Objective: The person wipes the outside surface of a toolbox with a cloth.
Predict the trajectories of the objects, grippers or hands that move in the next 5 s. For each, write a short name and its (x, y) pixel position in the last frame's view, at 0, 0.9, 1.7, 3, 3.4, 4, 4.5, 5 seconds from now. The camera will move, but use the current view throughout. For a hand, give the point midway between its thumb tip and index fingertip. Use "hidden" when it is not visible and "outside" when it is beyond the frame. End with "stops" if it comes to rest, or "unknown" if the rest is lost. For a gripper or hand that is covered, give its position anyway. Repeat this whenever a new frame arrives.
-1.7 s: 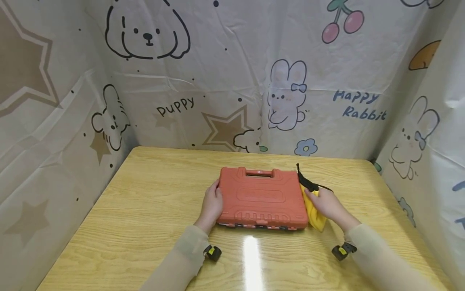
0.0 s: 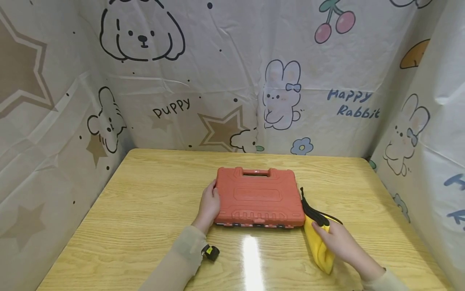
yellow cloth with black trim: (319, 239) (320, 245) (322, 252) (296, 259) (289, 260) (277, 262) (266, 262) (257, 263)
right hand: (304, 218) (308, 221) (308, 226) (278, 228) (271, 229) (259, 231) (249, 233) (241, 233)

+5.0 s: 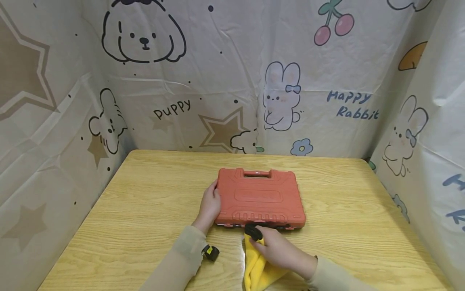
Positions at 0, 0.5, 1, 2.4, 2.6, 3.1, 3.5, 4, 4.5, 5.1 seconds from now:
yellow cloth with black trim: (258, 263) (248, 262) (242, 261) (235, 262) (236, 261) (243, 259) (255, 252) (264, 236) (261, 225) (259, 212)
right hand: (242, 234) (233, 235) (227, 234) (220, 236) (221, 237) (228, 242) (241, 235) (252, 218) (259, 206) (263, 191)

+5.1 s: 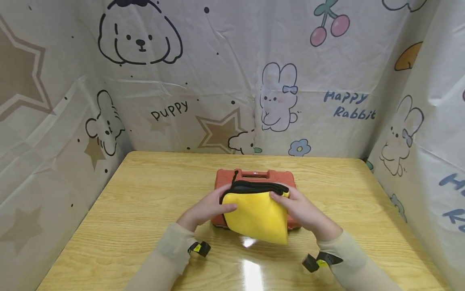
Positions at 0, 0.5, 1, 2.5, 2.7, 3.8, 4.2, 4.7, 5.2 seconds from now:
yellow cloth with black trim: (256, 213) (255, 211) (251, 211) (185, 172) (185, 170) (211, 170) (209, 171) (205, 175) (203, 181)
left hand: (233, 190) (240, 192) (239, 187) (180, 158) (184, 157) (209, 165) (210, 170) (211, 175) (210, 179)
right hand: (261, 192) (259, 186) (258, 187) (288, 182) (287, 183) unknown

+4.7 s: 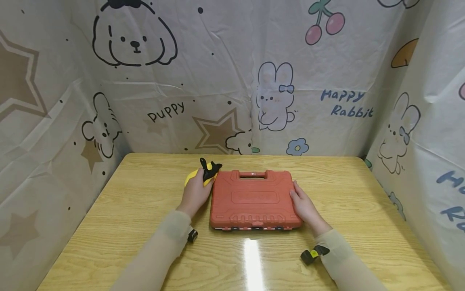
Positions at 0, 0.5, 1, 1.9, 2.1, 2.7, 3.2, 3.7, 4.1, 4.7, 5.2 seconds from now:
yellow cloth with black trim: (203, 175) (200, 182) (198, 189) (197, 203) (196, 206) (193, 216) (192, 221) (189, 230) (183, 224) (187, 205) (221, 205)
left hand: (208, 175) (207, 180) (207, 186) (206, 201) (205, 204) (204, 213) (204, 216) (201, 215) (189, 202) (184, 191) (211, 187)

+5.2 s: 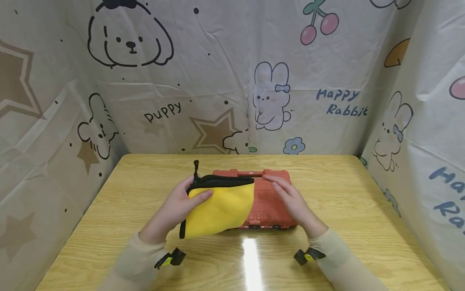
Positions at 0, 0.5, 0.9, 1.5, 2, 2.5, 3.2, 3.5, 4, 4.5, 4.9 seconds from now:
yellow cloth with black trim: (219, 205) (237, 207) (240, 207) (241, 210) (253, 212) (289, 188) (325, 180) (331, 182) (328, 186) (320, 188) (317, 189)
left hand: (209, 186) (228, 185) (229, 184) (230, 188) (227, 186) (224, 174) (239, 172) (242, 173) (245, 172) (244, 176) (243, 176)
right hand: (262, 178) (255, 186) (250, 189) (248, 195) (261, 192) (297, 173) (332, 168) (337, 171) (331, 175) (324, 177) (321, 177)

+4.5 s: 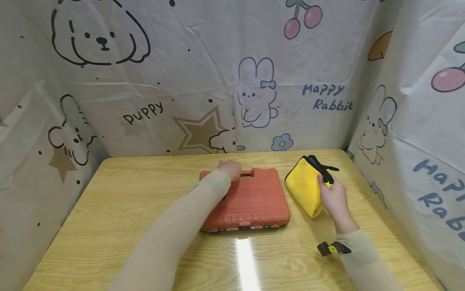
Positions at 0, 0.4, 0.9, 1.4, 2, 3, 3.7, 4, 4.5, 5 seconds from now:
red and black plastic toolbox: (243, 200) (243, 204) (244, 203) (242, 195) (239, 175) (240, 171) (240, 176) (241, 182) (241, 192) (240, 196)
yellow cloth with black trim: (308, 185) (305, 186) (307, 187) (307, 186) (306, 186) (306, 186) (308, 185) (309, 184) (307, 180) (303, 176)
left hand: (232, 176) (231, 176) (234, 175) (235, 164) (231, 148) (240, 155) (242, 165) (243, 177) (242, 198) (240, 214)

